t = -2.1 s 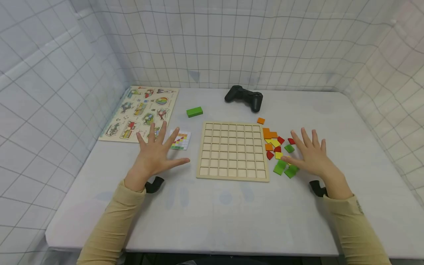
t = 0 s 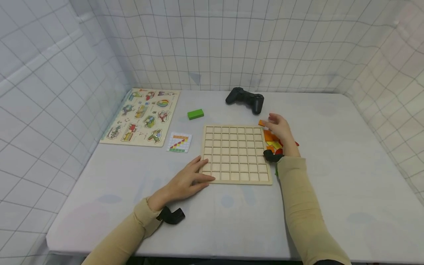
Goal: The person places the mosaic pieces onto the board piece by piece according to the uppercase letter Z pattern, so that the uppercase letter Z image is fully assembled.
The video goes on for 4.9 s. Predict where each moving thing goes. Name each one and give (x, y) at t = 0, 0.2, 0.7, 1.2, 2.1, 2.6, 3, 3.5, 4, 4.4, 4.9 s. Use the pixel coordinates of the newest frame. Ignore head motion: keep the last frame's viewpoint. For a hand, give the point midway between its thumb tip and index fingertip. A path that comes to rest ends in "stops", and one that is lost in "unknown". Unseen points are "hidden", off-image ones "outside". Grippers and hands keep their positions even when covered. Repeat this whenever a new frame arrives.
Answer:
orange square tile: (262, 123) (263, 123) (263, 123) (262, 123) (263, 123) (256, 120) (232, 125) (218, 134) stops
right hand: (259, 118) (258, 119) (256, 121) (256, 122) (256, 121) (249, 117) (226, 120) (211, 129) (211, 132) (213, 130) (233, 120)

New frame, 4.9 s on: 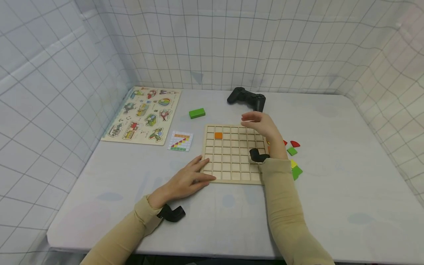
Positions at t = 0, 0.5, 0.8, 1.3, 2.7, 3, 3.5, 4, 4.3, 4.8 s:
orange square tile: (270, 138) (270, 138) (270, 138) (270, 138) (270, 138) (270, 137) (271, 135) (266, 127) (253, 124) (229, 129)
right hand: (235, 120) (253, 118) (258, 121) (262, 126) (262, 136) (262, 137) (263, 136) (260, 127) (248, 121) (225, 127)

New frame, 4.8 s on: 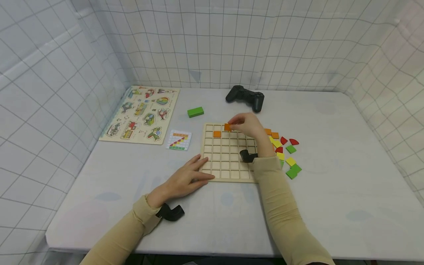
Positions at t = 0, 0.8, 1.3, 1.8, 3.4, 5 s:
right hand: (223, 125) (221, 128) (235, 119) (247, 117) (261, 124) (262, 129)

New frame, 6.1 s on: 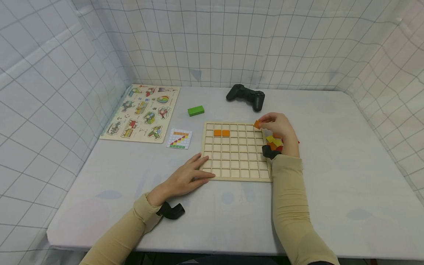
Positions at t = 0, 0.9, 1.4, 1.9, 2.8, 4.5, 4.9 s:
orange square tile: (257, 124) (235, 132) stops
right hand: (252, 123) (230, 129) (231, 128) (241, 124) (259, 120) (269, 127) (269, 130)

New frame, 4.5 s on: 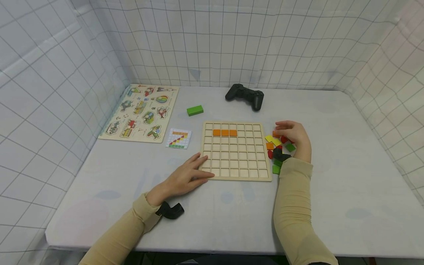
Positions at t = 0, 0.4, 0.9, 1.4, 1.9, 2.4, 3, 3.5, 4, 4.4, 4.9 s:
orange square tile: (276, 134) (276, 134) (276, 134) (276, 133) (267, 124) (247, 127) (241, 133) stops
right hand: (268, 127) (268, 130) (269, 131) (268, 131) (260, 124) (242, 123) (236, 128) (241, 126) (256, 129) (259, 137) (261, 141)

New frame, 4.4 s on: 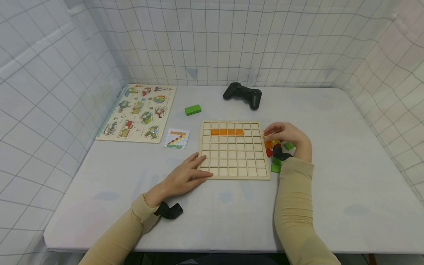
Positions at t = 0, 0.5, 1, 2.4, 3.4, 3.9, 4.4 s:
orange square tile: (268, 144) (268, 144) (268, 144) (268, 138) (269, 136) (258, 126) (248, 130)
right hand: (257, 136) (259, 140) (259, 141) (261, 139) (262, 136) (250, 126) (241, 127)

